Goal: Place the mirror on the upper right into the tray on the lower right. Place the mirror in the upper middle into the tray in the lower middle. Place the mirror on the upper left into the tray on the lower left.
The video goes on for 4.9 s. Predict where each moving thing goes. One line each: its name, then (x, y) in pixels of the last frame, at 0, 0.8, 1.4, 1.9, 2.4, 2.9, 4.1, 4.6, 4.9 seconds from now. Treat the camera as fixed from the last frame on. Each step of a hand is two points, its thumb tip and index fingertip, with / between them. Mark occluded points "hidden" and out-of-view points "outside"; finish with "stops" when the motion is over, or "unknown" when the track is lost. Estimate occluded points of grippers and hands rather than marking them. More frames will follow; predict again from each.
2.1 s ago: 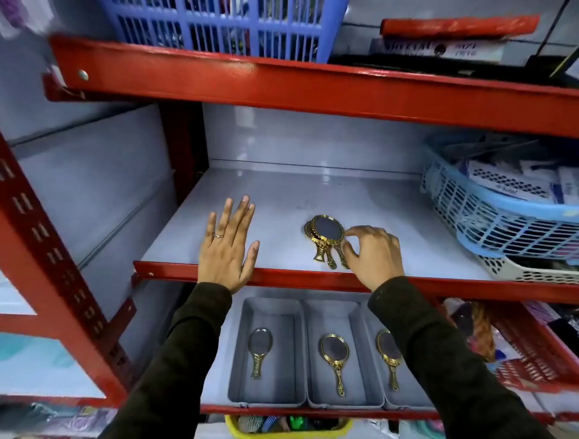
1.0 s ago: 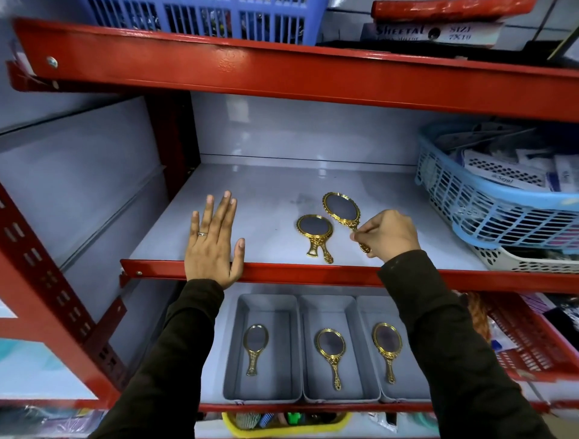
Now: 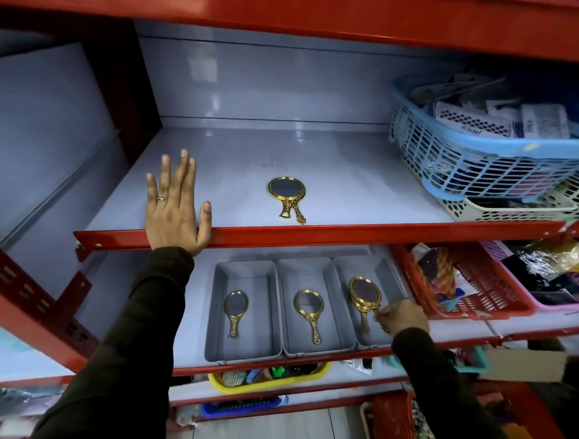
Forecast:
round gold hand mirror: (289, 194) (289, 194) (289, 194) (290, 192) (294, 172) (310, 295) (312, 304) stops
small gold hand mirror: (286, 204) (286, 204) (286, 204) (286, 204) (286, 204) (286, 204) (286, 204) (280, 191) (271, 181)
right hand: (372, 318)/(376, 320) (371, 313)/(376, 316) (308, 198)/(317, 204) (292, 212)/(307, 211) (313, 205)/(309, 208) (321, 318)/(323, 319) (288, 193)/(297, 198) (280, 208)/(293, 204) (278, 203)/(281, 205)

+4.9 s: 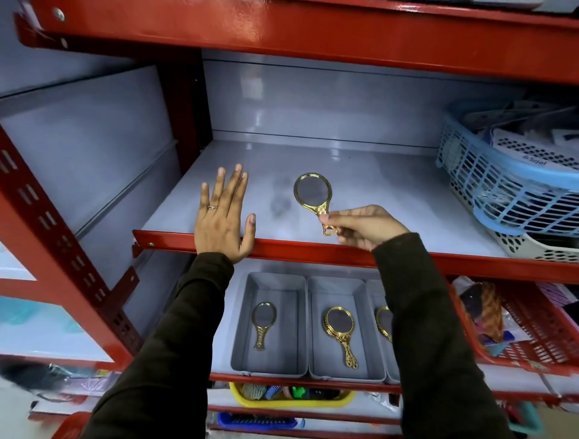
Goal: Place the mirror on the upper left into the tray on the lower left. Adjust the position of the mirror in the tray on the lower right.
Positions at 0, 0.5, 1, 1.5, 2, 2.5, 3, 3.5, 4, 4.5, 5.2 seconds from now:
large oval gold hand mirror: (385, 324) (385, 324) (385, 324) (385, 324) (385, 324) (385, 324) (394, 328) (403, 326) stops
small gold hand mirror: (315, 198) (274, 315) (264, 316) stops
left hand: (249, 211)/(238, 171) (250, 211)/(238, 172) (251, 210)/(239, 173) (253, 211)/(243, 174) (344, 330)/(344, 302) (401, 317)/(394, 314) (385, 303)/(377, 323) (397, 303)/(399, 314) (401, 312)/(401, 324) (400, 311)/(398, 324) (401, 308)/(399, 319)
right hand: (321, 221)/(323, 222) (281, 336)/(281, 334) (274, 328)/(271, 330) (290, 305)/(290, 314) (374, 314)/(362, 321) (433, 323)/(423, 330) (422, 302)/(408, 322) (423, 304)/(406, 323) (426, 313)/(406, 333) (426, 316)/(409, 333) (423, 313)/(403, 334)

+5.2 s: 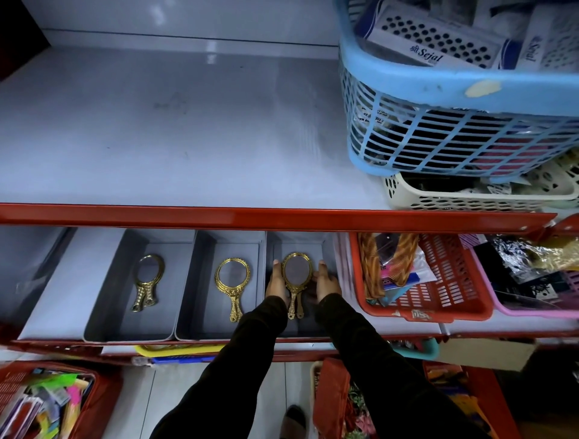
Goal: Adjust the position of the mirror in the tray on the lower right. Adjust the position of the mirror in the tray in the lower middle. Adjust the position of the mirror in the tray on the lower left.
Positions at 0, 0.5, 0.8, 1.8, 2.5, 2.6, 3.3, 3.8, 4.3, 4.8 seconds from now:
round gold hand mirror: (233, 281) (233, 281) (233, 281) (233, 281) (233, 281) (233, 281) (232, 279) (229, 277) (224, 279) (220, 277)
left hand: (280, 262)/(288, 271) (280, 257)/(286, 270) (277, 255)/(284, 269) (275, 257)/(281, 270) (204, 248)/(224, 255) (192, 251)/(213, 261) (196, 271)/(216, 282) (199, 272)/(224, 288) (186, 269)/(207, 280) (83, 249)/(117, 259)
right hand: (319, 262)/(308, 280) (319, 264)/(306, 278) (318, 264)/(305, 279) (313, 291)/(306, 282) (261, 264)/(257, 258) (249, 263)/(246, 263) (240, 277)/(239, 291) (236, 282)/(234, 291) (235, 270)/(228, 283) (167, 252)/(163, 265)

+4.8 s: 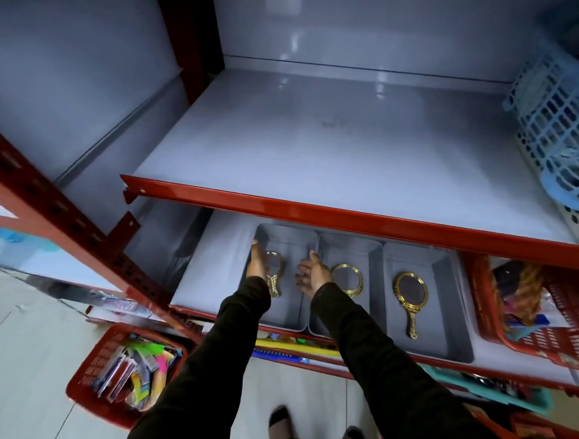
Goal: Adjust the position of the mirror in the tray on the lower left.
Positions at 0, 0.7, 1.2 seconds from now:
left hand: (255, 239)/(266, 252) (258, 247)/(268, 261) (261, 253)/(269, 266)
right hand: (310, 252)/(298, 263) (294, 253)/(283, 265) (295, 263)/(288, 274)

